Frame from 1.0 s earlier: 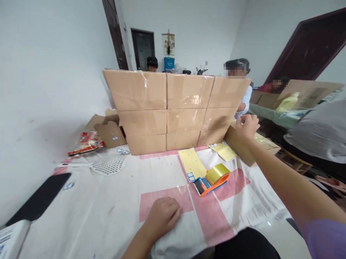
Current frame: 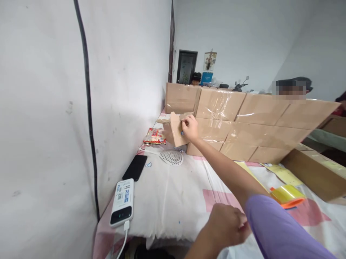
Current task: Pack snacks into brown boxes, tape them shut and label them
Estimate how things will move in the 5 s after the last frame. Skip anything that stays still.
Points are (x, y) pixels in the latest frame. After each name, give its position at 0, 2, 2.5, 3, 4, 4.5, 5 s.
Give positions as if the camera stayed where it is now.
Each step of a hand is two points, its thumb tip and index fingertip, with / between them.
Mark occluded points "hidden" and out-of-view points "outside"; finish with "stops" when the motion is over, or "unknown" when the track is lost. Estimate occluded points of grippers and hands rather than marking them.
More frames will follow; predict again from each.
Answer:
brown cardboard box with old tape on its flaps: (176, 129) (208, 182) (211, 188) (202, 193) (210, 189) (215, 189) (220, 191)
red and clear bag of rice crackers: (155, 136) (150, 130) (189, 152) (198, 164) (199, 164) (203, 174) (207, 173)
left hand: (247, 227)/(241, 228) (155, 124)/(150, 123) (192, 133)/(179, 124) (200, 152)/(194, 145) (206, 163)/(204, 163) (210, 181)/(211, 181) (240, 192)/(232, 187)
right hand: (184, 122)/(180, 123) (245, 182)/(235, 175) (242, 184)/(236, 176) (241, 186)/(235, 177) (247, 187)/(238, 180) (255, 189)/(245, 183) (259, 188)/(249, 173)

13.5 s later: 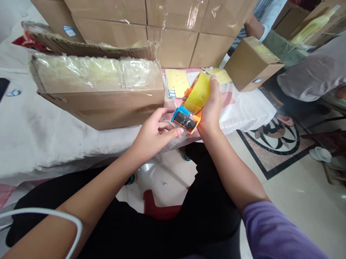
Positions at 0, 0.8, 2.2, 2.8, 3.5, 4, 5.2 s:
brown cardboard box with old tape on its flaps: (103, 92) (103, 92) (103, 92) (103, 92) (103, 92) (103, 92) (94, 100)
orange and blue tape dispenser with yellow tape: (192, 104) (192, 106) (194, 103) (201, 93) (199, 90) stops
strip of clear tape: hidden hidden (167, 126) (153, 140) (148, 122) (126, 107) (61, 69)
left hand: (184, 129)/(176, 111) (181, 129)/(177, 112) (177, 132)/(175, 125) (157, 122)/(153, 126) (147, 109)/(148, 112) (109, 63)/(116, 72) (58, 75)/(59, 62)
right hand: (210, 80)/(191, 89) (219, 77)/(197, 85) (233, 68)/(197, 81) (211, 71)/(204, 80) (137, 135)/(149, 132) (124, 142)/(140, 131) (28, 38)/(54, 72)

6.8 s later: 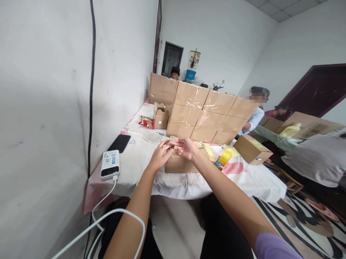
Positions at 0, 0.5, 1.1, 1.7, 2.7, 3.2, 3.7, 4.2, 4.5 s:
brown cardboard box with old tape on its flaps: (183, 158) (185, 157) (186, 156) (186, 156) (184, 157) (188, 153) (221, 164) (278, 190) (267, 177)
left hand: (172, 149)/(174, 146) (172, 149)/(171, 140) (171, 146)/(175, 144) (173, 144)/(174, 144) (178, 158)/(179, 147) unknown
right hand: (177, 140)/(178, 140) (177, 150)/(176, 151) (179, 152)/(176, 154) (178, 155)/(175, 157) (202, 160)/(204, 145) (198, 165)/(206, 143) (255, 185)/(276, 170) (293, 198)/(336, 212) (284, 183)/(317, 189)

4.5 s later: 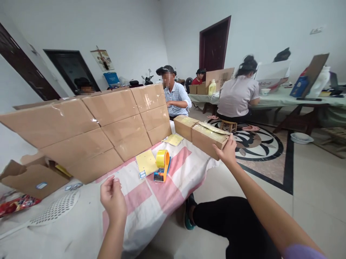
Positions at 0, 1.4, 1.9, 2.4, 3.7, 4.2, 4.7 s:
brown cardboard box with old tape on its flaps: (210, 140) hidden (162, 143) stops
open brown cardboard box with blue-edged labels: (35, 178) (35, 178) (35, 178) (25, 179) outside outside outside
left hand: (117, 179)/(113, 176) (90, 190)/(101, 193) (76, 202)/(84, 197) (41, 211)/(57, 209) unknown

